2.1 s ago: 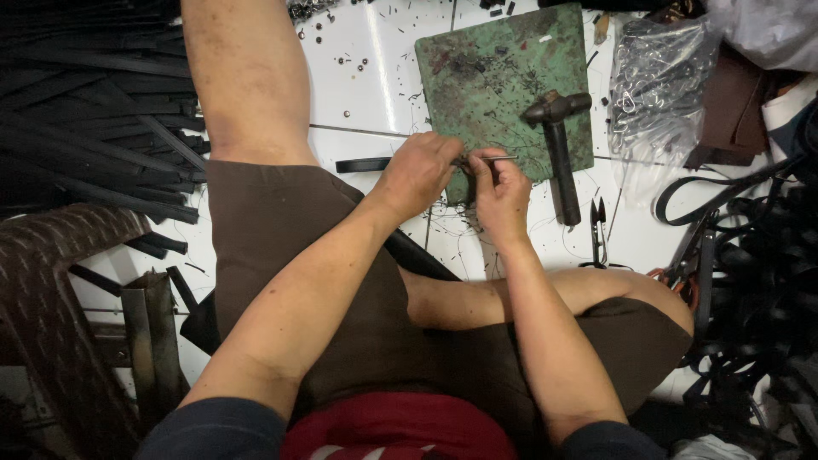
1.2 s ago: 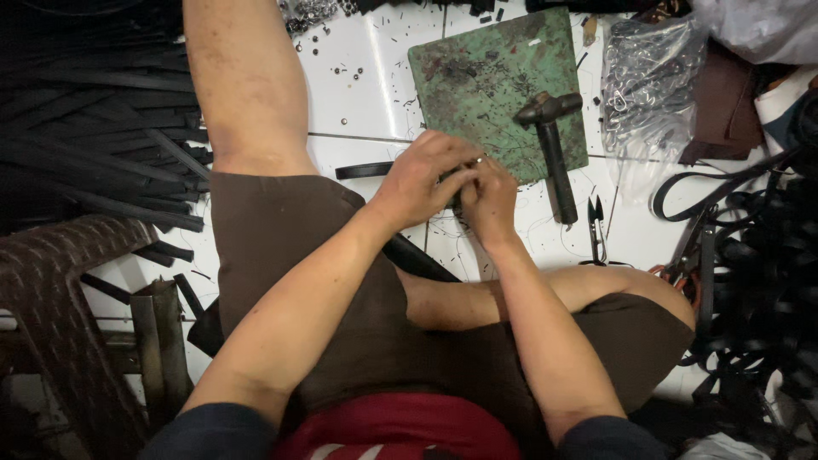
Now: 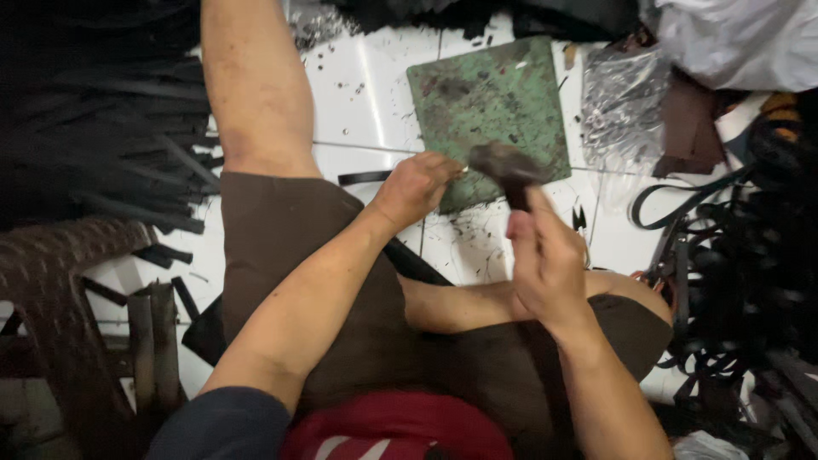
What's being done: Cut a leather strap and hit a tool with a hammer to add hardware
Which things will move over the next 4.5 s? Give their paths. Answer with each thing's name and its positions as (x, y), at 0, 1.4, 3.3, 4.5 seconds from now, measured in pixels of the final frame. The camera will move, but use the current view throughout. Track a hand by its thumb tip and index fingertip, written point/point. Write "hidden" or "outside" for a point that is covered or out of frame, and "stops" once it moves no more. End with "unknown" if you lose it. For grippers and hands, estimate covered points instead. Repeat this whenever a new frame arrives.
dark metal hammer: (513, 181) (548, 167) stops
thin metal punch rod: (461, 169) hidden hidden (509, 170)
black leather strap with clasp: (380, 176) (418, 279) hidden hidden
left hand: (449, 178)/(460, 173) (474, 318)/(462, 316) outside (297, 240)/(313, 212)
right hand: (523, 220)/(525, 183) (467, 280)/(459, 283) (496, 194)/(498, 192) (487, 210)/(486, 197)

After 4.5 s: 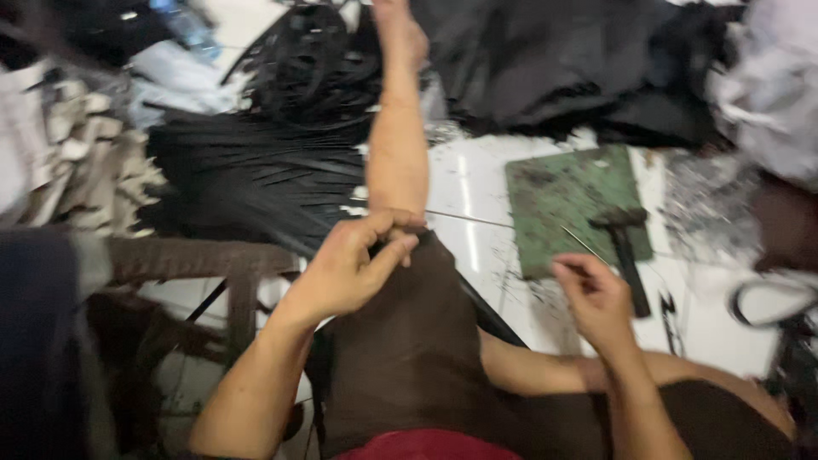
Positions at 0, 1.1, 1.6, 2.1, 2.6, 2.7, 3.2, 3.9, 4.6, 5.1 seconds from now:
orange-handled scissors: (773, 377) (773, 377) (776, 374) (779, 371) outside (804, 403) (603, 346) (601, 340) (761, 317) (752, 334)
black leather strap: hidden (530, 287) (512, 274) (514, 279) (490, 271) (494, 271) (494, 281) (494, 282) (482, 291) (489, 284)
left hand: (412, 241)/(424, 227) (549, 294)/(560, 285) (531, 278)/(540, 272) (534, 281)/(542, 280) (524, 270)/(533, 267) (525, 272)/(535, 271) (524, 280)/(532, 282) (524, 280)/(529, 285) (523, 302)/(527, 274) (530, 290)/(536, 263)
right hand: (556, 269)/(556, 258) (548, 297)/(539, 311) (739, 350)/(767, 364) (751, 394)/(785, 396) outside (793, 452)/outside (593, 389)/(606, 344) (585, 379)/(605, 339) (745, 343)/(775, 323) (747, 360)/(761, 353)

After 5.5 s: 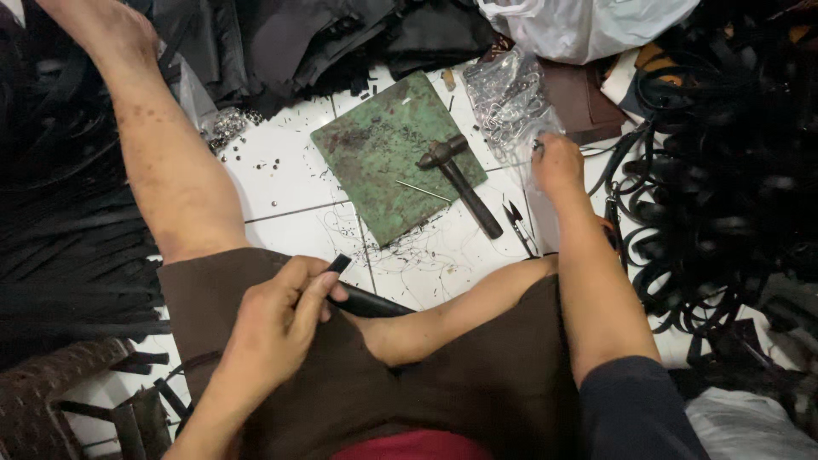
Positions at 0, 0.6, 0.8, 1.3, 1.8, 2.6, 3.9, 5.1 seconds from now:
black leather strap: (322, 280) (305, 276) (311, 285) (336, 296) (339, 294) (337, 296) (334, 299) (334, 218)
small metal snap clasp: (537, 148) (497, 171) (477, 183) (391, 274) (377, 279) (386, 277) (390, 274) (390, 205)
left hand: (331, 280)/(340, 287) (322, 272)/(333, 266) (332, 278)/(347, 278) (354, 291)/(369, 289) (359, 288)/(362, 285) (367, 289)/(373, 280) (368, 291)/(374, 290) (290, 179)/(286, 166)
right hand: (539, 154)/(539, 146) (546, 141)/(545, 138) (480, 186)/(480, 173) (388, 260)/(383, 260) (384, 266)/(364, 269) (385, 265)/(391, 282) (382, 282)/(382, 284) (373, 209)/(376, 211)

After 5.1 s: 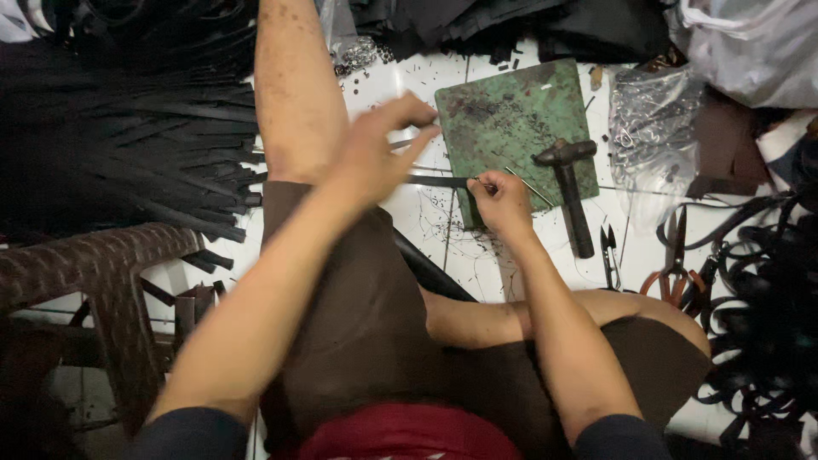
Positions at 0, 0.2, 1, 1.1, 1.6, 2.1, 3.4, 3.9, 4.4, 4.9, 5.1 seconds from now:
thin metal punch rod: (529, 187) (529, 187) hidden hidden hidden hidden hidden (516, 176) (519, 173) stops
black leather strap: (428, 181) (398, 182) (405, 189) (403, 190) (407, 189) (406, 191) (405, 197) stops
left hand: (439, 136)/(440, 121) (466, 174)/(465, 171) (459, 194)/(466, 189) (460, 194)/(467, 189) (456, 179)/(455, 179) (464, 192)/(464, 193) stops
right hand: (471, 186)/(473, 189) (472, 185)/(480, 189) (478, 187)/(482, 185) (482, 187)/(483, 185) (486, 187)/(490, 183) (486, 186)/(490, 180) (485, 185)/(489, 180) (531, 188)/(538, 180) (540, 190)/(550, 184) (527, 171)/(534, 162) (528, 174)/(567, 145)

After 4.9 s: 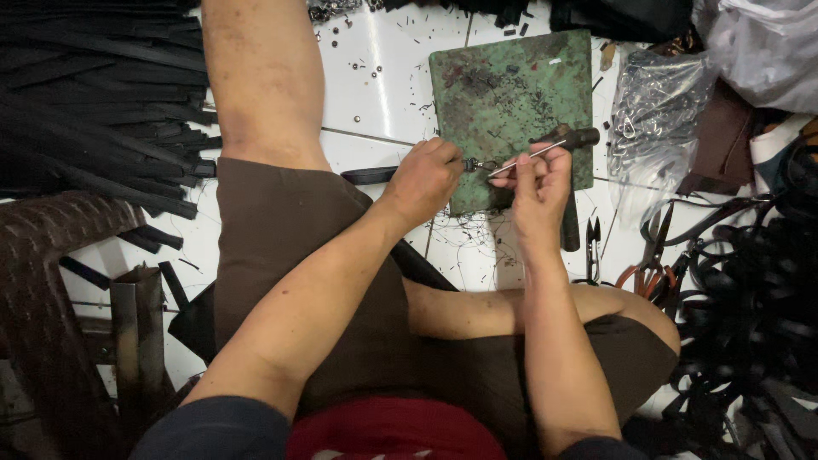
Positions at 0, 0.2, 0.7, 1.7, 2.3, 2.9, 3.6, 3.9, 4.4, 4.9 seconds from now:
dark metal hammer: (566, 172) (566, 172) (566, 172) (566, 172) (566, 172) (575, 163) (519, 191) (525, 188) (575, 155) (573, 179)
thin metal punch rod: (527, 157) (530, 161) (516, 158) (496, 160) (485, 159) (482, 165) hidden hidden hidden (475, 221)
left hand: (460, 174)/(456, 175) (459, 173)/(455, 176) (460, 172)/(457, 174) (458, 172)/(455, 174) (455, 162)/(463, 144) (481, 166)/(490, 163) (464, 175)/(470, 174) (465, 173)/(472, 169) (457, 167)/(454, 152) (459, 184)/(459, 174)
right hand: (527, 157)/(536, 147) (529, 160)/(575, 131) (511, 156)/(500, 153) (489, 160)/(487, 158) (476, 162)/(473, 163) (550, 170)/(589, 152) (527, 203)/(520, 174) (525, 203)/(522, 180) (570, 171)/(584, 149) (481, 235)/(472, 243)

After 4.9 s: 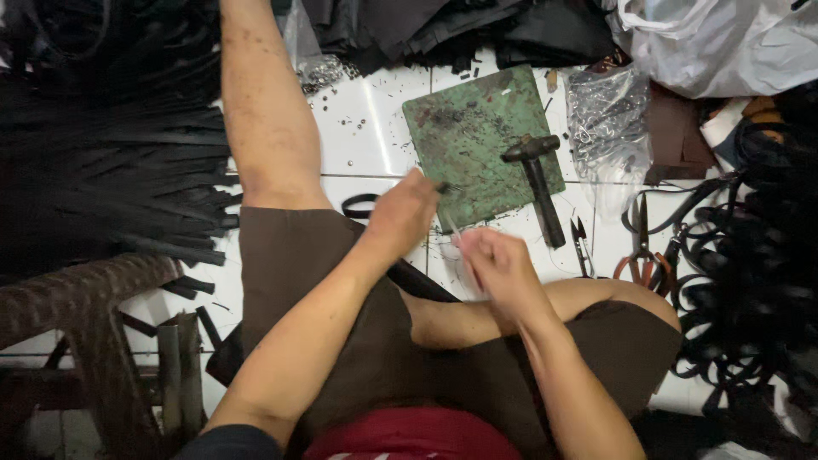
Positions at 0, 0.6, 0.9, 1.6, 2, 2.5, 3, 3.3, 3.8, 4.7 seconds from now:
thin metal punch rod: (454, 230) (491, 188) stops
orange-handled scissors: (642, 252) (642, 252) (640, 248) (649, 246) (688, 277) (516, 394) (518, 395) (517, 400) (523, 347) (490, 357)
black leather strap: (376, 202) (461, 227) (487, 253) (458, 266) (456, 281) (433, 311) (432, 317) (429, 322) (422, 307) (403, 291)
left hand: (439, 203)/(438, 196) (452, 246)/(454, 210) (477, 276)/(473, 258) (465, 280)/(467, 272) (470, 292)/(473, 284) (461, 323)/(466, 310) (459, 331)/(462, 317) (459, 335)/(464, 322) (446, 316)/(450, 310) (430, 296)/(435, 288)
right hand: (460, 241)/(455, 249) (510, 199)/(525, 190) (626, 266)/(639, 261) (636, 257)/(660, 253) (649, 302)/(667, 258) (531, 423)/(492, 371) (528, 421)/(495, 372) (545, 429)/(486, 377) (521, 360)/(506, 336) (506, 382)/(474, 345)

